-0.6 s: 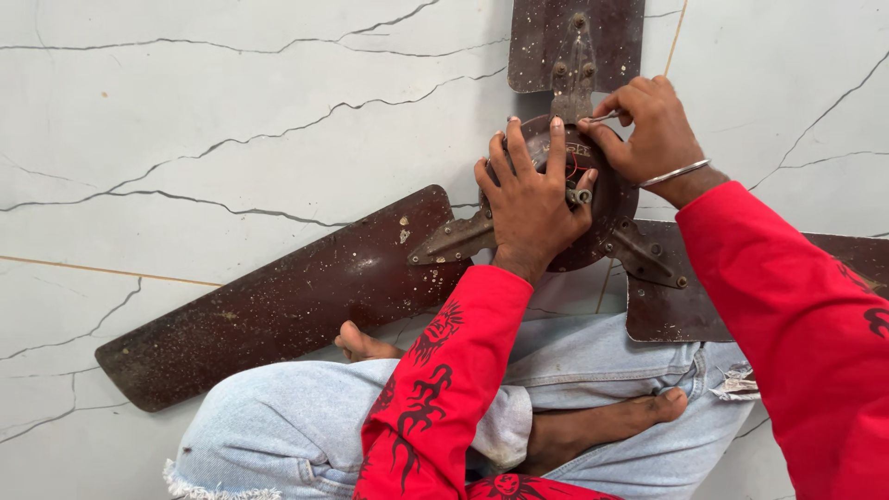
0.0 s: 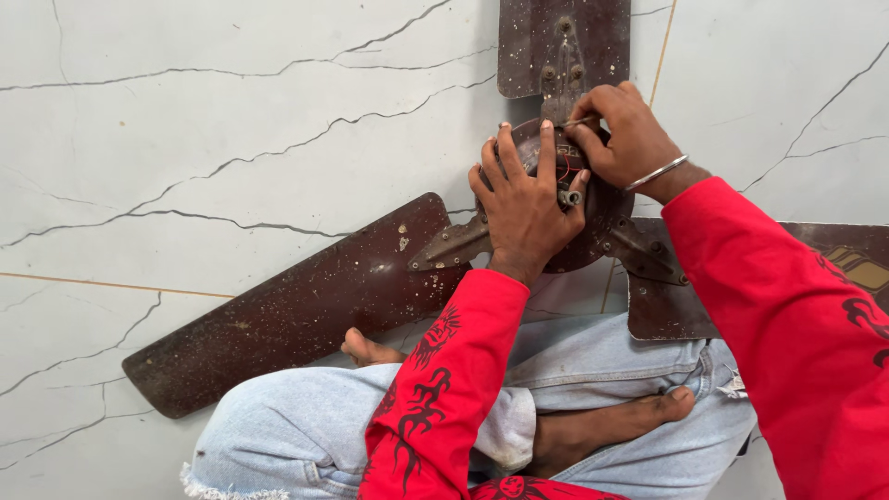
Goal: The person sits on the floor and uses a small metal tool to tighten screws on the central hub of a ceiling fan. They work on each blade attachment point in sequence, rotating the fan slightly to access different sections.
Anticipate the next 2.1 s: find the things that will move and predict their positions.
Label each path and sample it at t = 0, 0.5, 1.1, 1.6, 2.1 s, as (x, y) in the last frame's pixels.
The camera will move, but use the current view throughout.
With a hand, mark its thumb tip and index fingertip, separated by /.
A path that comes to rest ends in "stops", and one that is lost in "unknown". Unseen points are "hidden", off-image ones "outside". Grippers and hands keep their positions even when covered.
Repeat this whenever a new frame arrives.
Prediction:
small metal tool: (581, 122) (624, 124) (559, 109) (561, 108) (550, 117)
right hand: (574, 127)/(585, 116) (610, 128)/(611, 125) (556, 124)/(566, 118) (550, 132)/(565, 114) (554, 129)/(555, 119)

